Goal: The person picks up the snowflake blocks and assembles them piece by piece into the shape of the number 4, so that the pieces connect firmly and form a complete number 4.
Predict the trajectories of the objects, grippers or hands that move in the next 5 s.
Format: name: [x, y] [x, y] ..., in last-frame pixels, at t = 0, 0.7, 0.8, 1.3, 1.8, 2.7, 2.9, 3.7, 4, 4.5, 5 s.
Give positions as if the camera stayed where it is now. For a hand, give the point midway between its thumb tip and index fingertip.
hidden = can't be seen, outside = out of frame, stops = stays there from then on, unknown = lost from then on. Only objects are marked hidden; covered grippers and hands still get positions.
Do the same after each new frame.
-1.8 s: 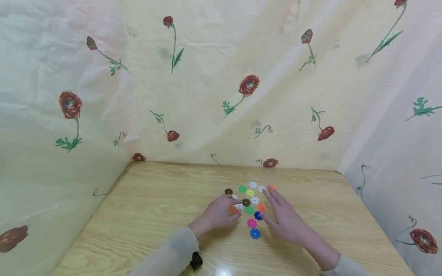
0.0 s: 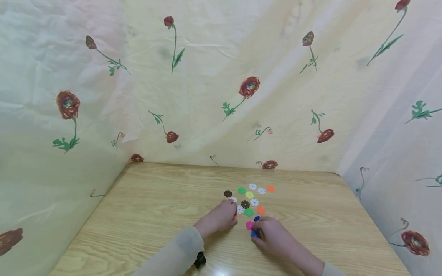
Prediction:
orange snowflake block: [235, 218] [229, 199] [228, 195] [226, 185] [235, 187] [240, 190] [240, 190] [242, 190] [242, 190] [242, 188] [236, 186]
light blue snowflake block: [254, 234] [258, 224] [258, 220] [258, 201] [250, 190] [247, 192] [247, 192] [247, 192] [247, 192] [247, 191] [244, 187]
left hand: [243, 219] [240, 201] [238, 197] [234, 186] [243, 186] [246, 190] [246, 190] [249, 190] [250, 189] [249, 189] [244, 187]
right hand: [258, 236] [262, 228] [264, 223] [268, 203] [261, 195] [258, 196] [258, 196] [258, 197] [258, 196] [258, 193] [266, 190]

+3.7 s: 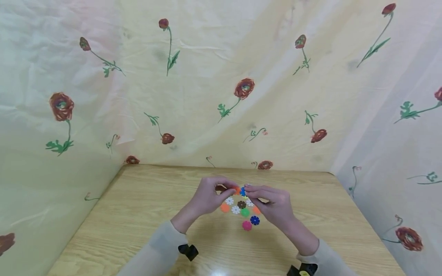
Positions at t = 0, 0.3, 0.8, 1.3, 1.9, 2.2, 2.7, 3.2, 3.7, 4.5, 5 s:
orange snowflake block: [238, 190] [238, 190] [238, 188] [231, 186] stops
dark blue snowflake block: [255, 220] [255, 220] [255, 220] [255, 220] [255, 220] [255, 220] [255, 220] [255, 220] [255, 220] [256, 217] [259, 205]
right hand: [253, 196] [254, 196] [254, 192] [262, 189] [265, 201] [264, 206] [261, 213] [262, 219] [261, 222] [262, 219] [266, 207]

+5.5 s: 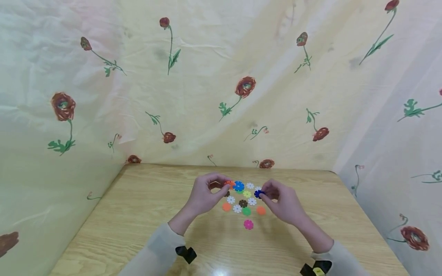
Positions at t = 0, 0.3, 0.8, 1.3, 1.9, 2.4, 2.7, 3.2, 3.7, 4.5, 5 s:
dark blue snowflake block: [259, 194] [256, 188] [255, 185] [251, 186] [252, 187] [251, 187] [250, 187] [251, 186] [253, 186] [251, 183] [250, 183]
right hand: [268, 195] [266, 190] [265, 185] [261, 187] [262, 189] [261, 190] [261, 190] [261, 188] [263, 188] [267, 188] [271, 189]

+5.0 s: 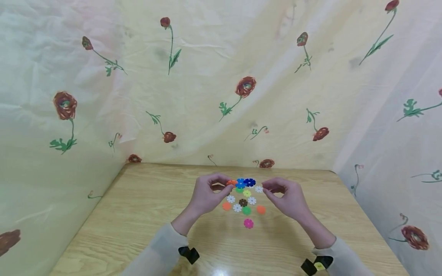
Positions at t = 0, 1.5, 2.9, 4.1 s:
orange snowflake block: [261, 209] [261, 209] [262, 211] [268, 194]
right hand: [271, 189] [273, 201] [268, 213] [272, 196]

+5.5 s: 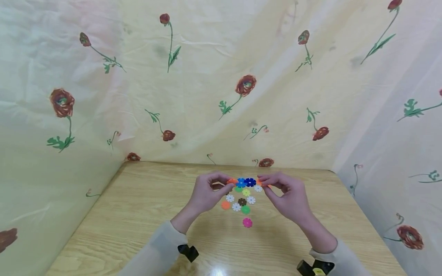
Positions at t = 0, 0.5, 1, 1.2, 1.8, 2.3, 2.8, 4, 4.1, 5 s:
orange snowflake block: [232, 182] [231, 181] [233, 182] [233, 182] [234, 179] [229, 184] [223, 185] stops
light blue snowflake block: [241, 182] [239, 183] [241, 185] [241, 185] [242, 181] [238, 186] [232, 187] stops
dark blue snowflake block: [250, 182] [249, 182] [250, 185] [250, 186] [252, 182] [247, 184] [241, 184] stops
orange snowflake block: [261, 183] [259, 184] [257, 186] [257, 187] [258, 182] [254, 186] [249, 184] stops
left hand: [241, 184] [240, 184] [242, 184] [242, 185] [243, 183] [251, 187] [247, 188] stops
right hand: [270, 187] [269, 188] [268, 191] [268, 192] [269, 188] [264, 190] [260, 189] [265, 189] [263, 190] [258, 203]

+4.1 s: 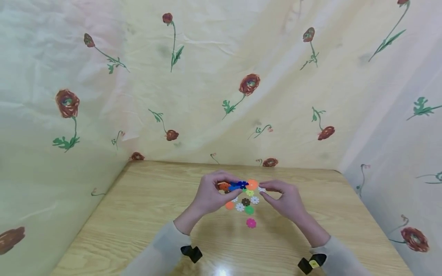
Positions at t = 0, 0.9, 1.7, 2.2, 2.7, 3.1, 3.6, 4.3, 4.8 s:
pink snowflake block: [251, 223] [251, 223] [251, 223] [251, 224] [251, 223] [253, 223] [254, 217] [261, 204] [261, 195]
right hand: [267, 191] [262, 203] [257, 216] [257, 222] [258, 222] [259, 223] [260, 218] [268, 204] [269, 194]

